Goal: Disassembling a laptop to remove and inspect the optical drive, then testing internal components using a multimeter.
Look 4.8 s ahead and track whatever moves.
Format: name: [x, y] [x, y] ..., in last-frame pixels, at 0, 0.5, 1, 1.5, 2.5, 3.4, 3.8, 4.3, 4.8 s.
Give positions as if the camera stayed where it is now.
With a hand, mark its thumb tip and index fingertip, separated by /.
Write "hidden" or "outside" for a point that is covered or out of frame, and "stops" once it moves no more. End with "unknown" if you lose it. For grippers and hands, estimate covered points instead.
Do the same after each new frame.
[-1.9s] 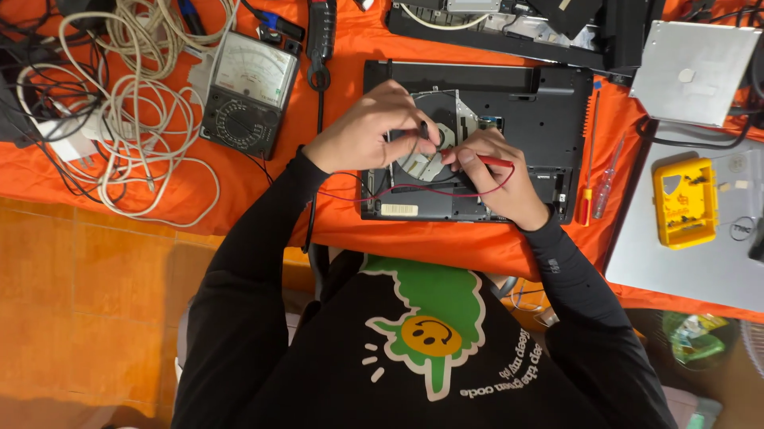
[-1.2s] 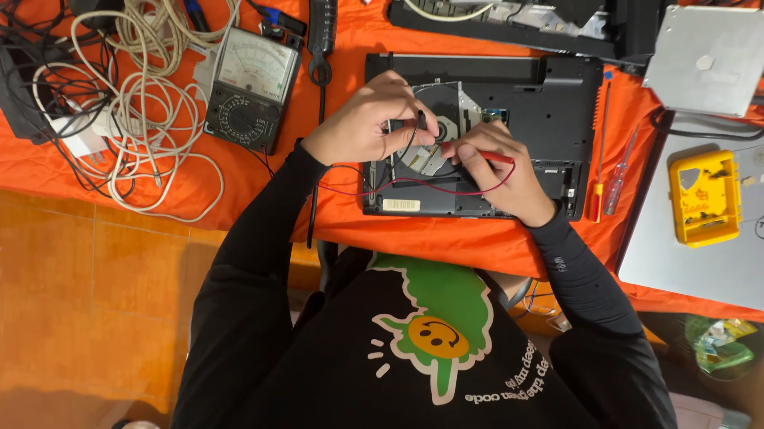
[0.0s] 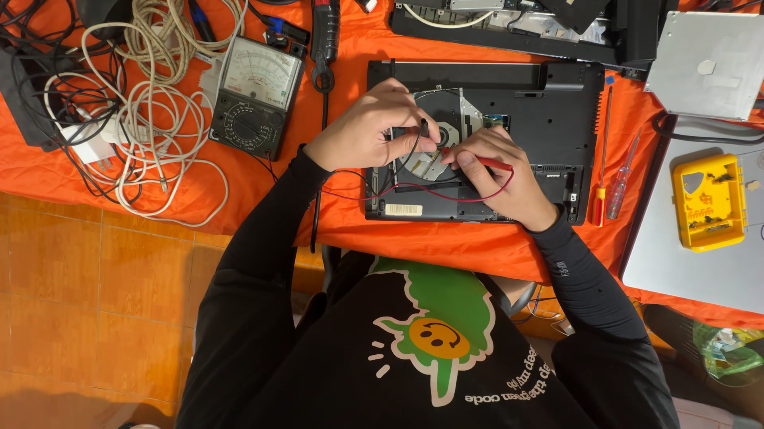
left hand: [432, 151]/[429, 139] [432, 151]/[427, 138] [434, 152]/[420, 143] [433, 152]/[434, 138] [437, 150]/[440, 138] [440, 157]/[444, 144] [438, 144]/[434, 136] [435, 137]/[438, 127] [430, 149]/[408, 140]
right hand: [459, 158]/[450, 163] [458, 158]/[450, 164] [454, 159]/[449, 167] [472, 145]/[458, 157] [466, 148]/[456, 159] [471, 154]/[460, 162] [469, 147]/[461, 160] [468, 149]/[461, 156] [461, 161]/[453, 171]

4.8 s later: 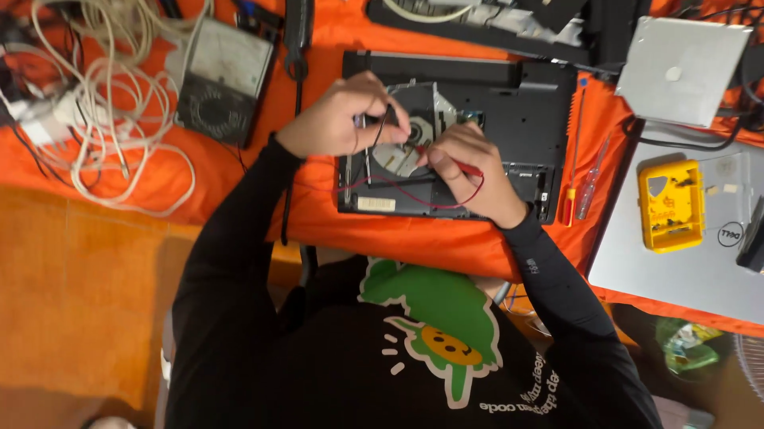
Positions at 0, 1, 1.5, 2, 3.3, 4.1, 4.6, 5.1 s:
red multimeter probe: [456, 164] [454, 163] [457, 158] [455, 162] [450, 156] [462, 136] stops
black multimeter probe: [381, 119] [391, 133] [388, 119] [387, 123] [384, 122] [388, 106] stops
left hand: [403, 143]/[381, 135] [409, 153]/[408, 146] [406, 140]/[405, 133] [404, 143]/[402, 134] [403, 150]/[405, 139] [412, 134]/[414, 123] [412, 132]/[410, 121] [408, 129]/[412, 117]
right hand: [432, 155]/[427, 166] [427, 152]/[425, 165] [437, 144]/[433, 160] [432, 150]/[426, 164] [426, 144]/[424, 158] [441, 126]/[436, 142] stops

